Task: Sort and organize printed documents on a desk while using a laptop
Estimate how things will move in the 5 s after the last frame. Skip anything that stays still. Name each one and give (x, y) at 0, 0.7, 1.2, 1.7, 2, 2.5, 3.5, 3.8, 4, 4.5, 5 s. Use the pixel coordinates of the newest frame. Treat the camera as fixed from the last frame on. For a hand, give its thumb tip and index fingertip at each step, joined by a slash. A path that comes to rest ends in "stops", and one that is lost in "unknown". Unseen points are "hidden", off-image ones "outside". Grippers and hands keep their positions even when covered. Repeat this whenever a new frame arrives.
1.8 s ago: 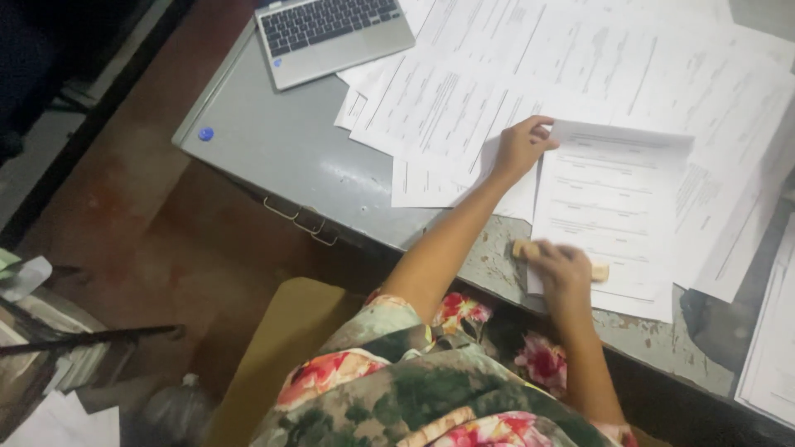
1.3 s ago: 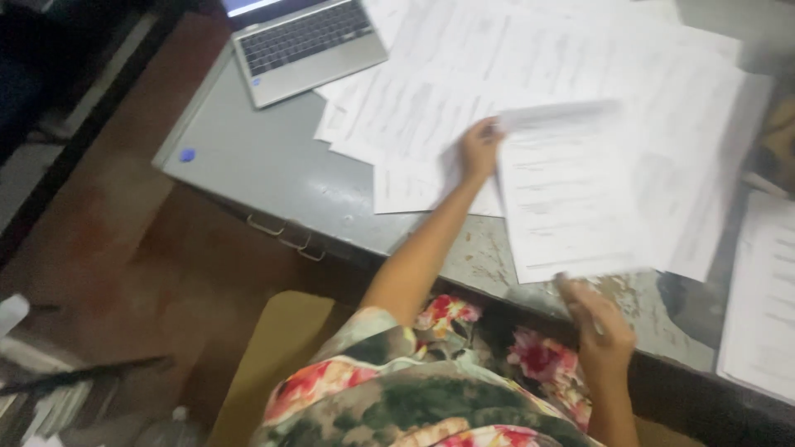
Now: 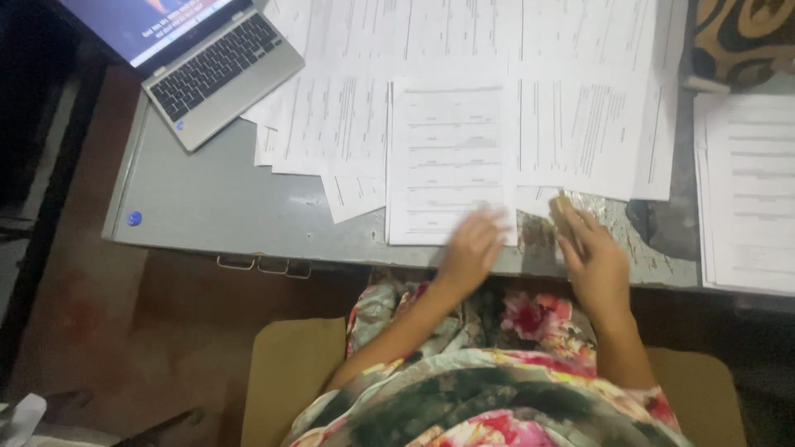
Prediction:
folded printed paper booklet: (452, 161) (446, 148) (444, 149) (445, 150) (445, 153) (445, 156) (449, 159) (450, 167) (446, 161) (437, 160) (426, 159)
wooden block: (566, 223) (511, 137) (511, 89) (520, 200) (521, 212) (532, 243) (521, 94) (542, 151) (514, 190) (474, 227) (473, 213)
left hand: (509, 243)/(514, 231) (500, 224)/(500, 197) (503, 225)/(500, 197) (483, 223)/(497, 194) (487, 224)/(497, 195) (497, 227)/(499, 197) (513, 243)/(501, 201) (507, 250)/(498, 206) (481, 251)/(491, 234) (407, 250)/(403, 226) (458, 268)/(461, 254)
right hand: (552, 242)/(558, 213) (507, 140)/(496, 115) (513, 87)/(501, 82) (515, 209)/(504, 187) (513, 218)/(501, 192) (528, 259)/(513, 228) (522, 100)/(508, 75) (540, 155)/(524, 136) (510, 195)/(499, 184) (460, 232)/(449, 231) (456, 225)/(445, 226)

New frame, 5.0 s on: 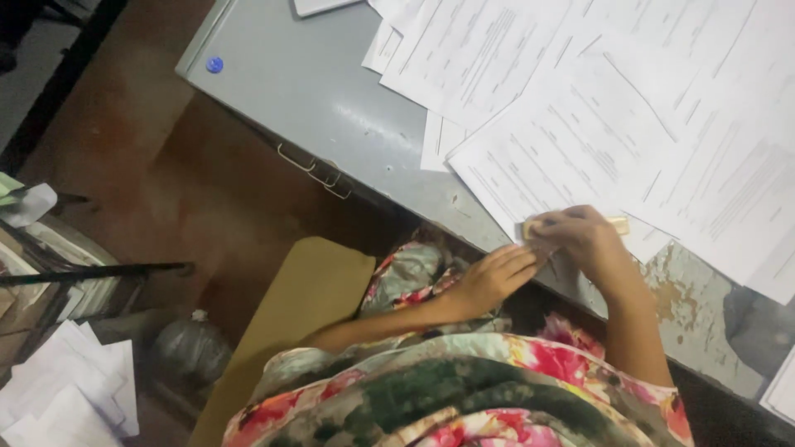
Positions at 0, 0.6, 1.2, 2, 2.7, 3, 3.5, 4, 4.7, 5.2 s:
folded printed paper booklet: (565, 151) (570, 136) (571, 141) (582, 146) (585, 142) (583, 145) (578, 153) (577, 157) (562, 208) (561, 290)
wooden block: (575, 228) (502, 161) (487, 166) (585, 103) (584, 194) (708, 158) (664, 192) (683, 196) (720, 226) (726, 236)
left hand: (530, 275)/(542, 264) (528, 275)/(532, 271) (526, 281)/(528, 277) (515, 239)/(512, 220) (531, 275)/(525, 219) (530, 281)/(524, 220) (528, 280)/(526, 222) (527, 278)/(524, 225) (496, 253)/(503, 259) (470, 285)/(474, 295)
right hand: (549, 232)/(536, 226) (452, 166)/(450, 163) (442, 167)/(447, 165) (558, 88)/(560, 77) (573, 184)/(567, 180) (702, 125)/(715, 145) (650, 173)/(644, 176) (673, 176)/(673, 171) (721, 247)/(738, 234) (683, 284)/(589, 284)

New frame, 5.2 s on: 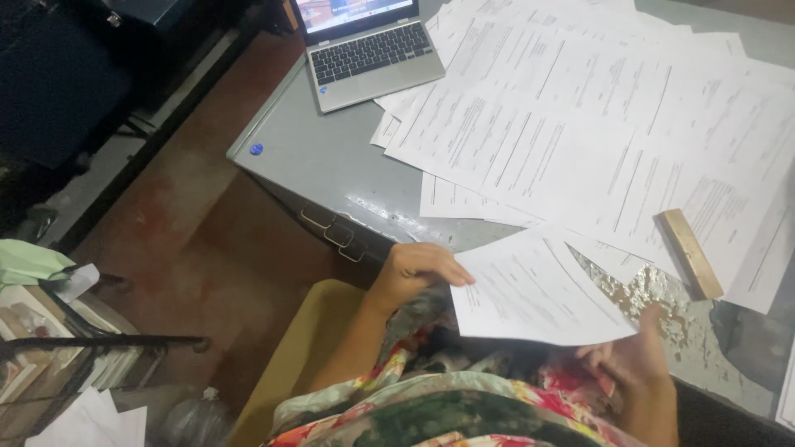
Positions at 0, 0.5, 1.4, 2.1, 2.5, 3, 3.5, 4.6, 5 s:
folded printed paper booklet: (537, 292) (597, 395) outside outside stops
wooden block: (689, 253) (689, 253) (689, 253) (689, 253) (747, 260) (755, 283) stops
left hand: (455, 278)/(460, 288) (433, 327)/(448, 328) (477, 259)/(482, 263) (484, 269)/(491, 262) (457, 262)/(464, 257) (523, 186)/(489, 162) (500, 169)/(481, 165) (502, 172)/(490, 176) (508, 172)/(496, 172)
right hand: (661, 303)/(582, 314) (576, 376)/(552, 344) outside (717, 310)/(744, 292) (732, 261)/(742, 273) (672, 263)/(678, 252) (668, 268)/(671, 253) (584, 218)/(623, 198) (577, 209)/(635, 196)

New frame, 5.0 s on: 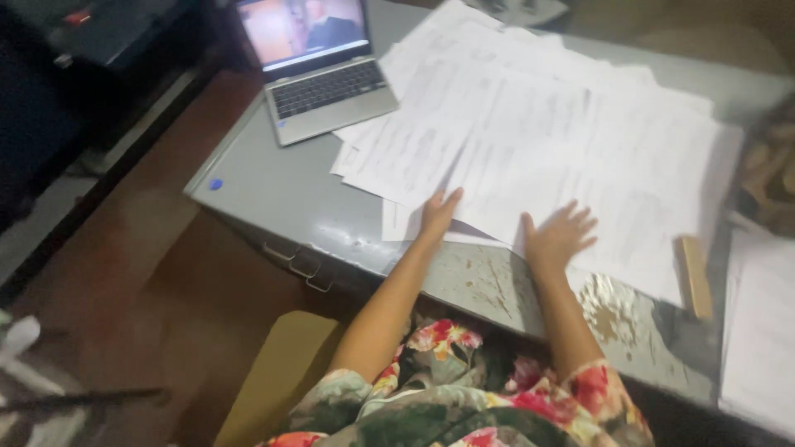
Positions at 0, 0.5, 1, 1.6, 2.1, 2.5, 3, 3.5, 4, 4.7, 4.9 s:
large printed paper sheet: (528, 161) (528, 162) (537, 164) (519, 166) (459, 187) (446, 225) (438, 237) (447, 264) (427, 233) (496, 223) (512, 248)
large printed paper sheet: (646, 192) (641, 195) (620, 176) (621, 172) (613, 182) (616, 192) stops
left hand: (463, 187)/(453, 189) (459, 187)/(451, 189) (474, 198)/(455, 202) (436, 181)/(429, 192) (368, 201)/(353, 216) (356, 273)/(355, 282) (361, 274)/(362, 284) (380, 266)/(385, 279) (373, 213)/(373, 203) (463, 274)/(459, 270) (475, 300)/(471, 299)
right hand: (528, 218)/(576, 203) (572, 235)/(589, 212) (591, 245)/(609, 260) (606, 242)/(626, 250) (585, 244)/(596, 232) (543, 251)/(559, 227) (544, 260)/(545, 246) (524, 318)/(530, 290) (555, 312)/(574, 289) (530, 314)/(533, 295) (489, 319)/(492, 296)

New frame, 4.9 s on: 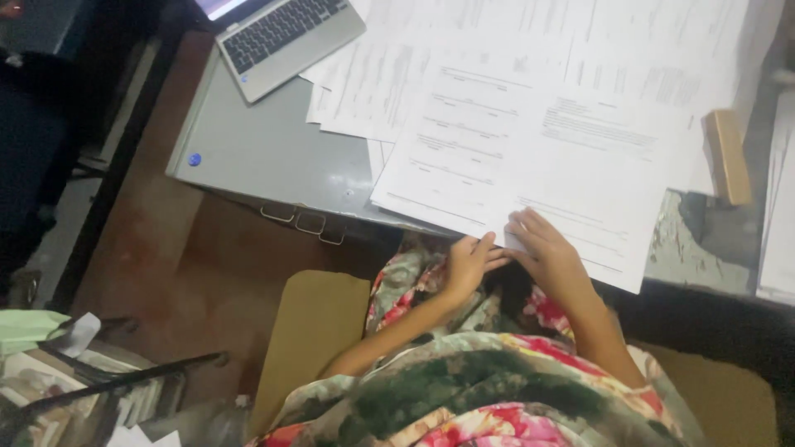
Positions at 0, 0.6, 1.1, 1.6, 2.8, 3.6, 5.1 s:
large printed paper sheet: (524, 171) (516, 156) (517, 153) stops
left hand: (494, 233)/(490, 232) (492, 246)/(495, 248) (490, 247)/(491, 249) (492, 247)/(490, 249) (491, 245)/(490, 248) (488, 247)/(489, 251) (488, 232)/(483, 241)

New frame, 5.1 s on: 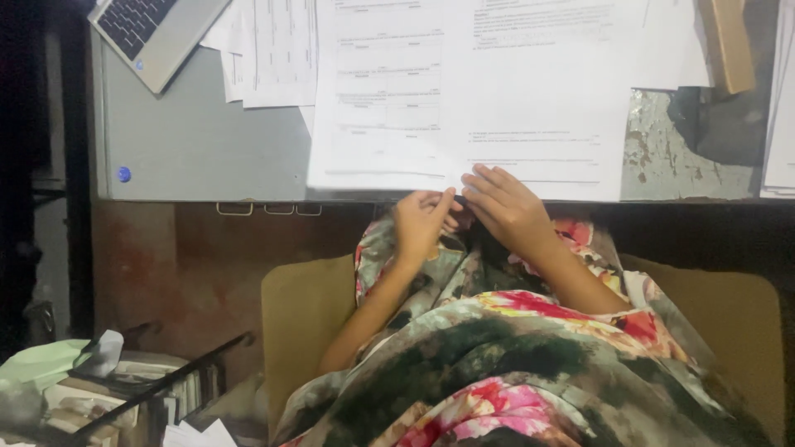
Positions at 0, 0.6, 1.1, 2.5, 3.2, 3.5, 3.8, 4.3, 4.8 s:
large printed paper sheet: (470, 84) (497, 75) (492, 60) (496, 53) (501, 50) (503, 61) (470, 73) (414, 99) (418, 97)
left hand: (453, 188)/(451, 196) (385, 95)/(377, 90) (395, 70)/(386, 70) (399, 54)/(386, 53) (400, 55)/(388, 52) (392, 66)/(389, 64) (388, 127)/(388, 128) (405, 200)/(402, 195) (416, 203)/(407, 196)
right hand: (467, 201)/(463, 192) (424, 168)/(417, 137) (443, 144)/(440, 95) (443, 145)/(444, 92) (444, 144)/(446, 92) (448, 146)/(448, 100) (400, 160)/(408, 128) (413, 209)/(398, 180) (416, 213)/(399, 181)

